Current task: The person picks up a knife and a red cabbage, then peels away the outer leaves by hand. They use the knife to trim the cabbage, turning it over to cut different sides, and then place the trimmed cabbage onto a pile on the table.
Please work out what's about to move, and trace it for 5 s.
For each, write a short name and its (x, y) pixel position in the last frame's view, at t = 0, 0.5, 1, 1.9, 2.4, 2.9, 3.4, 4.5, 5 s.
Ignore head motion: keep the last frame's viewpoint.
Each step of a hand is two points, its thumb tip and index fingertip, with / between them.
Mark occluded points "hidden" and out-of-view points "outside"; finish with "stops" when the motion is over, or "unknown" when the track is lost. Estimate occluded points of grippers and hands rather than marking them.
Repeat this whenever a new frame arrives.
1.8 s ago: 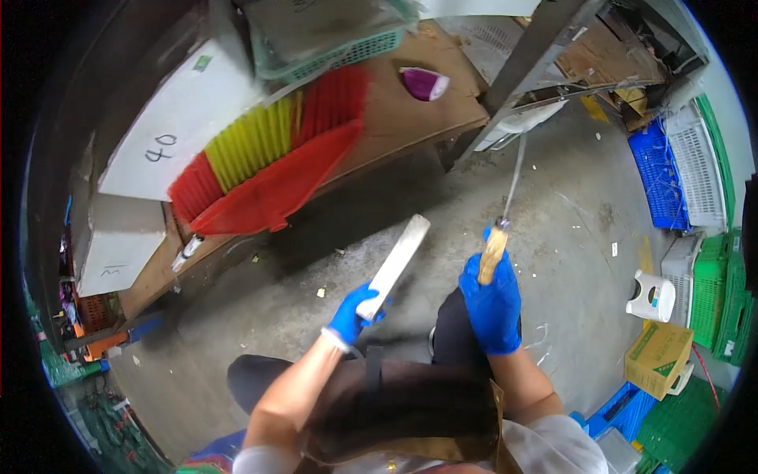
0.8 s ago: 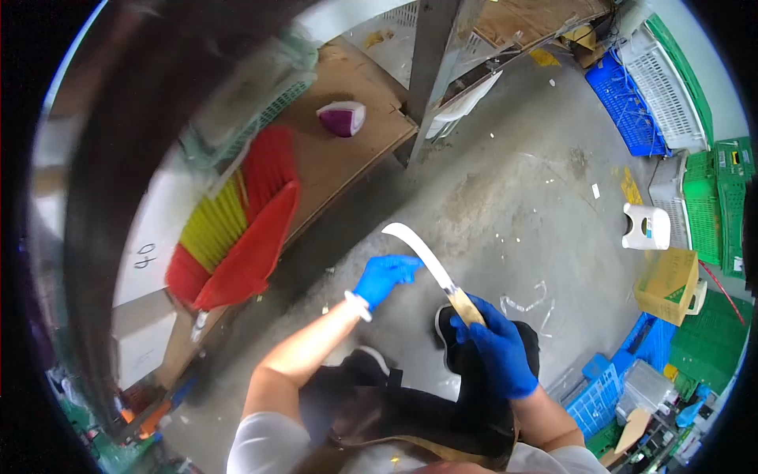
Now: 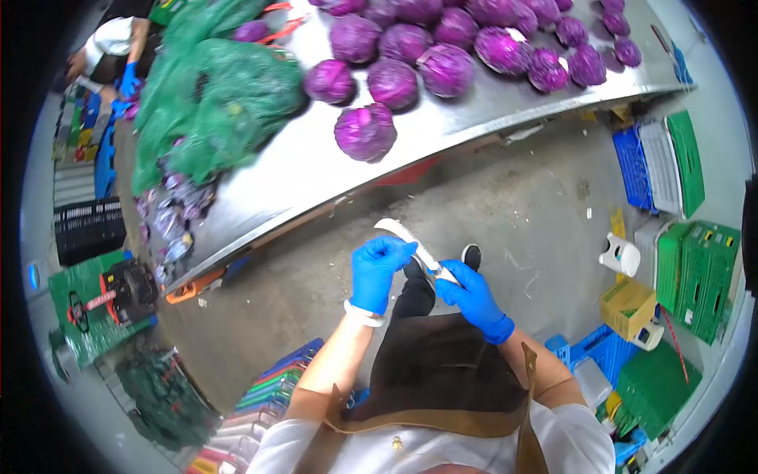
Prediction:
curved knife with wooden handle: (431, 264) (323, 300) (222, 236) (174, 216) (144, 219) (153, 225) (150, 221) (150, 225) (168, 214)
red cabbage: hidden (169, 220) (169, 220) (169, 220) (165, 224) (165, 230) (167, 228) (162, 241) (167, 244)
grey outer cabbage leaves: hidden (173, 250) (173, 250) (147, 276) (150, 264) stops
left hand: (410, 248)/(408, 251) (201, 315)/(211, 299) (197, 269)/(209, 264) (151, 258)/(146, 248) (161, 232)/(150, 217) (161, 241)/(148, 222) (156, 234)/(157, 217) (154, 245)/(153, 232) (159, 248)/(153, 232)
right hand: (438, 285)/(434, 270) (331, 326)/(324, 306) (220, 229)/(226, 250) (172, 230)/(176, 221) (141, 230)/(148, 213) (154, 232)/(152, 224) (155, 224)/(147, 216) (150, 235)/(151, 222) (169, 220)/(172, 213)

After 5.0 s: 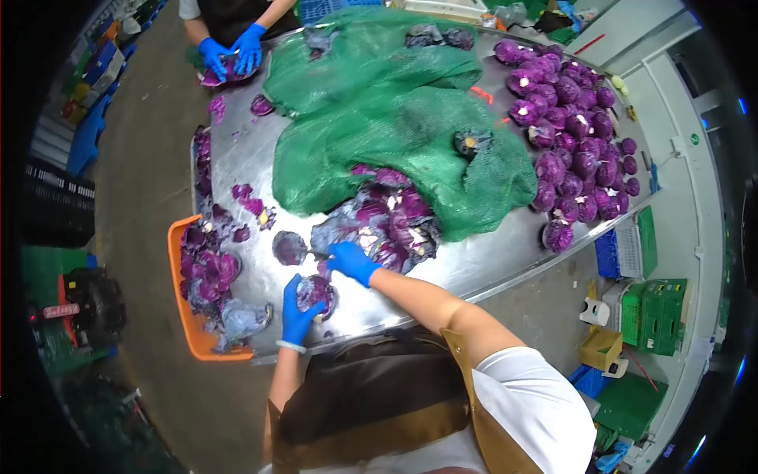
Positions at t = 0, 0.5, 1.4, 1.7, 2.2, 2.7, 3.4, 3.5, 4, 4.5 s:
curved knife with wooden handle: (322, 256) (327, 263) (331, 260) (343, 259) (324, 285) (326, 285) (312, 279) (321, 280) (332, 273) (348, 254)
red cabbage: (315, 296) (314, 286) (323, 282) (322, 298) (317, 310) (317, 308) (296, 288) (297, 287) (301, 294) (323, 285)
left hand: (322, 304)/(298, 275) (299, 292)/(281, 281) (342, 291)/(304, 277) (340, 316)/(298, 291) (319, 311)/(294, 295) (314, 306)/(300, 293) (285, 289)/(278, 282) (285, 289)/(279, 283) (279, 294)/(303, 273) (311, 301)/(302, 272)
right hand: (328, 264)/(331, 256) (322, 288)/(323, 267) (333, 265)/(334, 258) (341, 267)/(343, 257) (327, 298)/(327, 291) (326, 305)/(330, 293) (306, 302)/(307, 277) (315, 290)/(318, 273) (318, 306)/(310, 266) (334, 282)/(328, 260)

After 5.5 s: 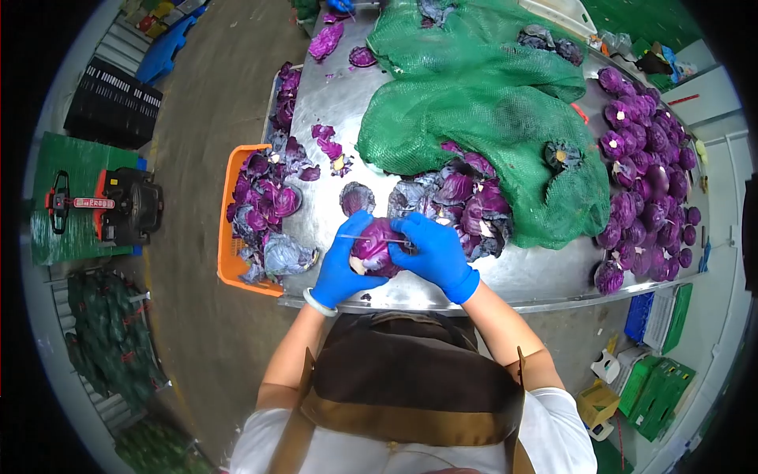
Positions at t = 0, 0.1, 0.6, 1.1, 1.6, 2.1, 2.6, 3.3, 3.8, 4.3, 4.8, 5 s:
curved knife with wooden handle: (393, 241) (399, 238) (405, 233) (380, 252) (417, 225) (461, 238) (614, 266) (528, 161) (546, 127) (497, 219) (428, 234) (417, 249)
red cabbage: (378, 248) (379, 250) (362, 231) (362, 234) (370, 234) (411, 238) (622, 242) (623, 206) stops
red cabbage: (560, 155) (560, 155) (560, 155) (560, 155) (560, 155) (560, 155) (560, 155) (560, 155) (519, 128) (473, 193) (369, 236) (359, 236)
left hand: (386, 278)/(369, 219) (384, 282)/(371, 221) (347, 249)/(356, 219) (351, 231)/(344, 216) (331, 216)/(372, 212) (399, 235)/(410, 233) (434, 250)/(444, 227) (359, 145)/(357, 129) (506, 124)/(502, 112) (448, 180)/(443, 162) (379, 264)/(361, 217) (371, 259)/(340, 220)
right hand: (395, 250)/(396, 227) (403, 246)/(404, 231) (385, 252)/(393, 213) (373, 261)/(379, 248) (390, 245)/(396, 200) (455, 247)/(443, 237) (644, 258)/(637, 244) (520, 165)/(520, 151) (539, 129)/(539, 118) (500, 206)/(512, 172) (411, 250)/(410, 229) (416, 262)/(412, 243)

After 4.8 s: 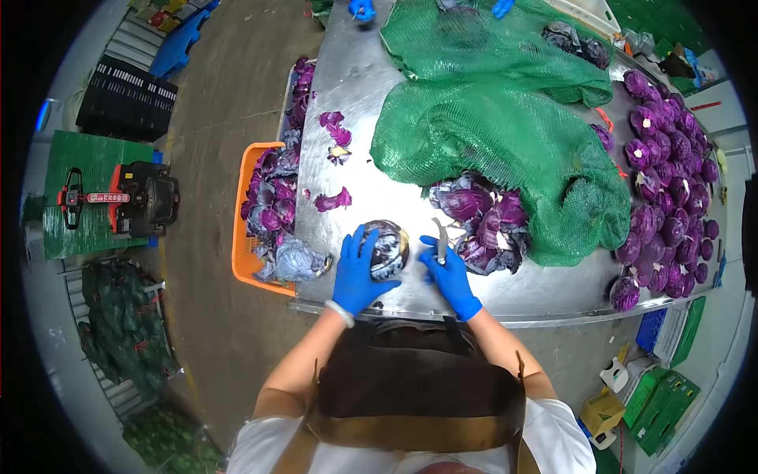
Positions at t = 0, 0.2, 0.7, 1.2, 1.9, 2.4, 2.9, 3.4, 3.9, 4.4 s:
curved knife with wooden handle: (442, 249) (430, 265) (403, 239) (405, 237) (406, 235) (390, 245) (415, 212) (410, 254) (412, 240) (448, 230)
red cabbage: (381, 249) (371, 248) (377, 236) (377, 235) (367, 247) (370, 251) (380, 264) (383, 266) (393, 255) (390, 267)
left hand: (390, 279)/(373, 231) (383, 273)/(351, 231) (389, 251)/(365, 209) (385, 245)/(371, 206) (373, 251)/(340, 228) (373, 261)/(346, 227) (384, 286)/(357, 243) (385, 284)/(367, 240) (410, 261)/(367, 244) (393, 282)/(365, 255)
right hand: (424, 264)/(424, 242) (429, 278)/(425, 259) (414, 255)/(412, 246) (415, 247)/(414, 242) (419, 257)/(424, 250) (400, 259)/(392, 240) (419, 218)/(426, 212) (414, 267)/(413, 253) (417, 254)/(417, 236) (440, 232)/(447, 226)

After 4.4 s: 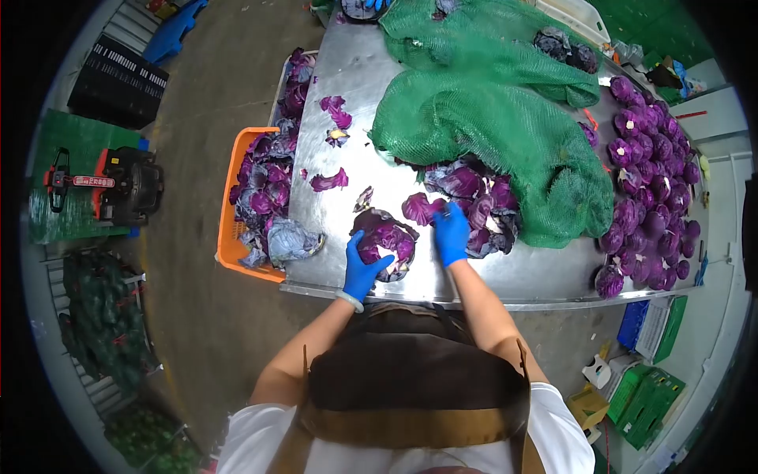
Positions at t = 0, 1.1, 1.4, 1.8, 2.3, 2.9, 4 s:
curved knife with wooden handle: (443, 211) (404, 239) (408, 239) (451, 228) (410, 216) (432, 198) (426, 241)
red cabbage: (386, 245) (385, 261) (385, 260) (378, 266) (391, 238) (392, 242) (399, 253)
left hand: (390, 259)/(361, 233) (388, 288)/(383, 240) (392, 286)/(384, 238) (382, 293)/(373, 244) (407, 260)/(375, 223) (392, 263)/(366, 220) (404, 266)/(375, 229)
right hand: (435, 212)/(442, 207) (398, 261)/(396, 234) (401, 253)/(401, 237) (434, 241)/(434, 238) (411, 227)/(411, 211) (434, 214)/(438, 195) (411, 256)/(422, 232)

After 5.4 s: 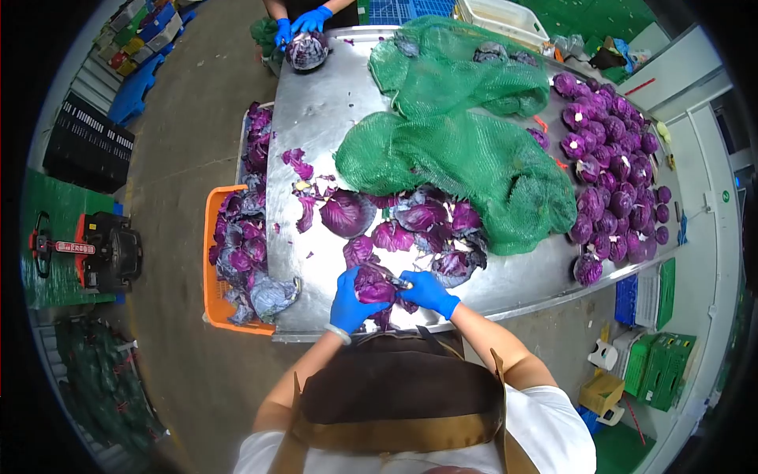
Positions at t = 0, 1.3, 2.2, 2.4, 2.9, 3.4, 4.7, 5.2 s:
curved knife with wooden handle: (397, 282) (417, 256) (386, 265) (443, 299) (503, 294) (577, 245) (570, 215) (461, 228)
red cabbage: (373, 287) (343, 270) (355, 284) (423, 269) (511, 250) (595, 217) (567, 150) (567, 150)
red cabbage with grey outer leaves: hidden hidden hidden hidden hidden (531, 194) (481, 214) (417, 208)
bunch of purple cabbage leaves: hidden (407, 273) (407, 273) (409, 272) (411, 270) (272, 229) (245, 244) (245, 244)
left hand: (387, 305)/(358, 268) (346, 275)/(325, 259) (318, 270)/(348, 268) (387, 287)/(390, 260) (419, 312)/(432, 288) (294, 231)/(287, 211) (490, 236)/(486, 195) (421, 234)/(404, 179)
right hand: (399, 291)/(403, 277) (413, 264)/(418, 240) (371, 295)/(369, 261) (450, 264)/(430, 262) (532, 264)/(508, 255) (607, 234)/(596, 220) (558, 209)/(568, 195) (447, 232)/(449, 220)

